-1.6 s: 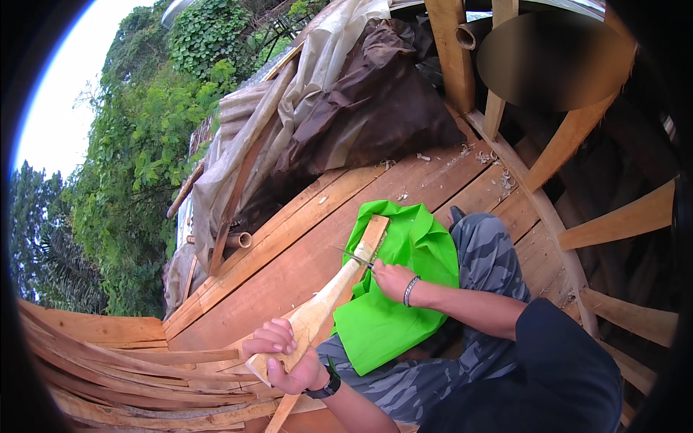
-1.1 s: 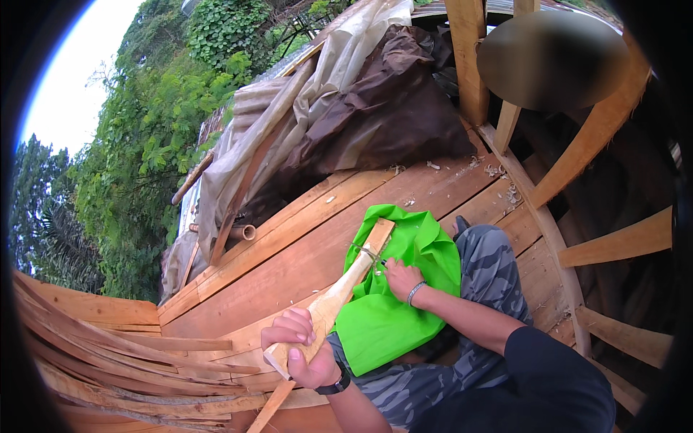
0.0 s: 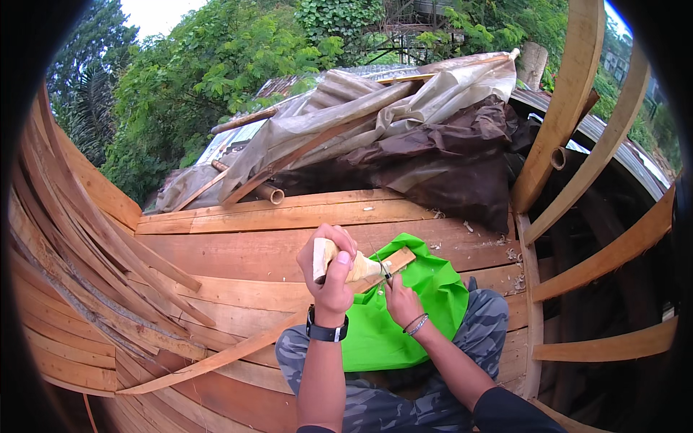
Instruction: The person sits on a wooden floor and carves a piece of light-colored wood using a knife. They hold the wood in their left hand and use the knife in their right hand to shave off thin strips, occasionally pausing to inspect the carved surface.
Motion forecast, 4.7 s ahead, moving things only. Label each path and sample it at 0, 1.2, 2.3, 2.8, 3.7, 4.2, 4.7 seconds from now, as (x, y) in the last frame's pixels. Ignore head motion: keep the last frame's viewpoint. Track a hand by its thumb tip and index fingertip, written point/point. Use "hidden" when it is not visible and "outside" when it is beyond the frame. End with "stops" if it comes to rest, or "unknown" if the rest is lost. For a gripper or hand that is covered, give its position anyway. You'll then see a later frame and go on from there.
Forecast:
light-colored carved wood piece: (355, 265) (364, 272) (352, 342) (361, 347) stops
curved knife with wooden handle: (387, 275) (392, 276) (382, 285) (375, 266) (393, 260) (397, 259) (383, 267)
left hand: (347, 253)/(347, 253) (354, 258)/(352, 257) (339, 392)/(342, 382) (348, 403)/(351, 397) (361, 405)/(362, 401) stops
right hand: (387, 291)/(395, 288) (390, 290)/(398, 292) (388, 300)/(396, 300) (376, 280)/(382, 277) (381, 278)/(384, 275) (388, 279)/(390, 281) (379, 280)/(384, 279)

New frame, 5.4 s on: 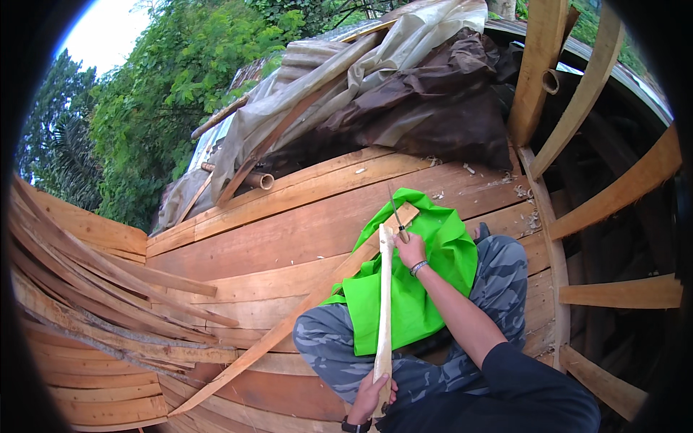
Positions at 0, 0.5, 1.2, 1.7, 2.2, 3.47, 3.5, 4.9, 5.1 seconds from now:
curved knife with wooden handle: (397, 219) (388, 225) (378, 231) (393, 218) (389, 222) (385, 220) (386, 218) (389, 221) (390, 223)

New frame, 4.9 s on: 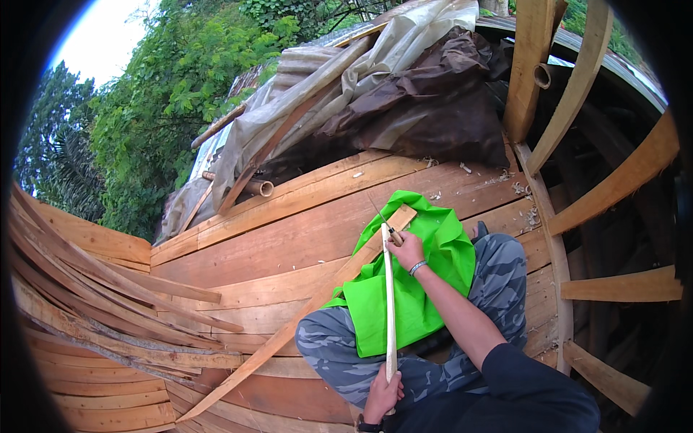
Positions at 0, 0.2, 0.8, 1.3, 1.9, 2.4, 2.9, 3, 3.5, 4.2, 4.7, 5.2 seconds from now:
light-colored carved wood piece: (391, 316) (391, 316) (393, 314) (390, 316) (389, 317) (387, 310) (413, 315) (429, 321) (446, 340) (449, 340) (448, 338) (444, 335)
curved knife with wooden handle: (387, 224) (388, 226) (404, 219) (396, 225) (396, 224) (399, 219) (457, 221) (487, 241) (519, 270) (523, 267) (523, 269) (518, 261)
left hand: (399, 373)/(398, 368) (399, 373)/(398, 368) (400, 372)/(398, 366) (396, 372)/(398, 369) (392, 374)/(398, 364) (393, 377)/(398, 365) (395, 374)/(376, 359) (403, 370)/(375, 352) (440, 343)/(420, 327) (436, 338)/(429, 326) (438, 333)/(425, 324) (431, 341)/(418, 320)
right hand: (387, 243)/(394, 242) (387, 241)/(394, 241) (393, 236)/(397, 243) (384, 240)/(388, 244) (380, 244)/(391, 246) (385, 236)/(387, 236) (424, 286)/(422, 267) (440, 306)/(439, 286) (451, 340)/(455, 320) (454, 339)/(460, 318) (453, 338)/(457, 316) (452, 332)/(454, 310)

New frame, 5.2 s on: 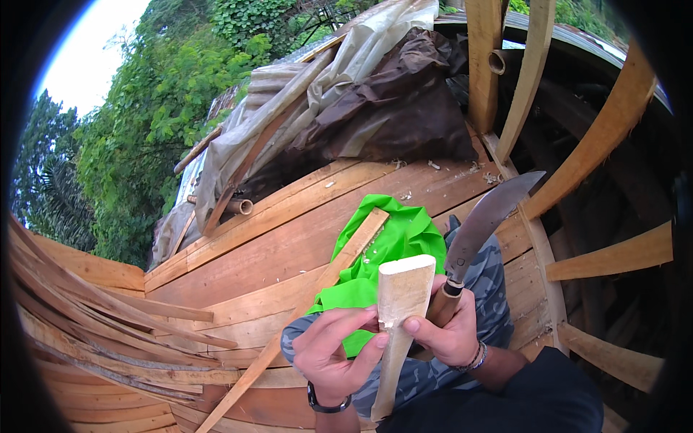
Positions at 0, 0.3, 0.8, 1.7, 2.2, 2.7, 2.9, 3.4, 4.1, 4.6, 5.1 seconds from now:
light-colored carved wood piece: (398, 325) (401, 324) (402, 318) (402, 314) (395, 321) (419, 309) (415, 308) (409, 314) (406, 316) (407, 315) (405, 305)
curved knife with wooden handle: (468, 245) (474, 252) (473, 244) (481, 255) (467, 251) (479, 234) (478, 231) (475, 245) (472, 242) (464, 236) (432, 219)
left hand: (386, 331)/(369, 311) (389, 323)/(373, 303) (388, 308)/(382, 294) (383, 311)/(376, 306) (344, 302)/(341, 297) (369, 272)/(367, 265) (380, 266)/(379, 256) (395, 306)/(385, 293) (390, 297)/(382, 296) (364, 268)/(359, 266) (385, 328)/(393, 316)
right hand: (406, 321)/(408, 300) (406, 320)/(412, 302) (408, 309)/(415, 293) (405, 316)/(414, 299) (401, 316)/(407, 301) (433, 279)/(438, 271) (427, 281)/(433, 273) (418, 299)/(425, 287) (413, 301)/(421, 287) (418, 290)/(423, 280) (420, 260)/(411, 254)

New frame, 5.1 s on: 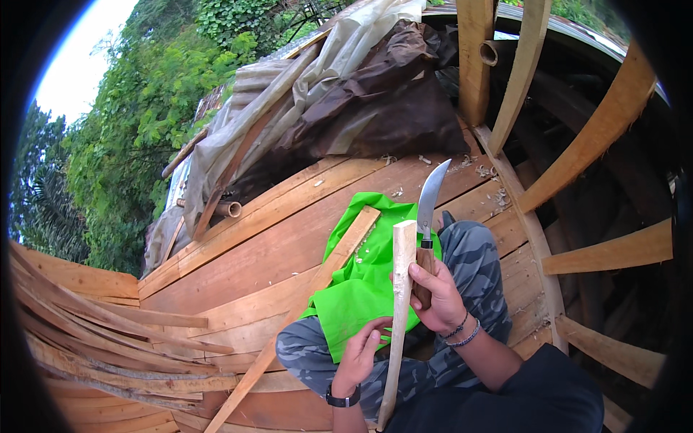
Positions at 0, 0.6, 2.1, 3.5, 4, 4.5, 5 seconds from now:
light-colored carved wood piece: (400, 311) (361, 326) (323, 321) (330, 322) (321, 322) (324, 321) (325, 317)
curved knife with wooden handle: (426, 220) (395, 216) (329, 276) (355, 255) (333, 270) (356, 255) (356, 252)
left hand: (381, 332)/(388, 319) outside/(357, 399) (324, 370)/(309, 371) (335, 367)/(319, 367) (321, 366)/(306, 366) (326, 362)/(308, 362) (324, 360)/(306, 362)
right hand: (414, 263)/(404, 257) (379, 226)/(378, 231) (347, 286)/(356, 283) (362, 266)/(372, 272) (348, 283)/(360, 284) (359, 268)/(371, 270) (364, 264)/(376, 265)

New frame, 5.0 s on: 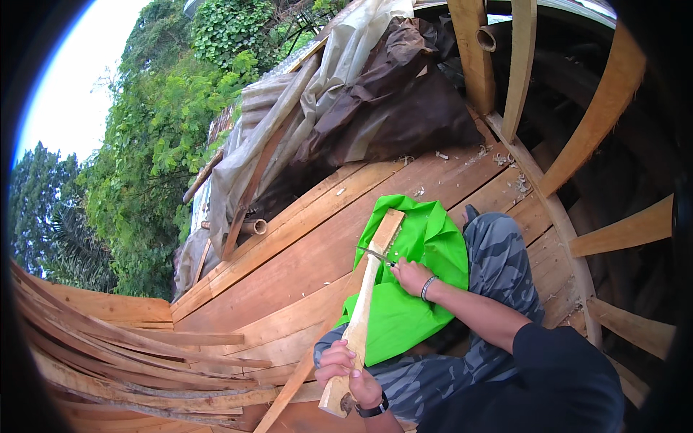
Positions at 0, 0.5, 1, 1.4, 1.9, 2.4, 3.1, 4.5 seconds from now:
curved knife with wooden handle: (382, 259) (378, 262) (368, 274) (381, 261) (378, 256) (359, 280) (380, 259) (372, 268)
right hand: (392, 269)/(403, 268) (391, 274)/(402, 273) (387, 277)/(397, 275) (392, 270)/(403, 270) (390, 263)/(400, 268) (380, 285)/(389, 279) (391, 271)/(401, 271) (391, 279)/(402, 277)

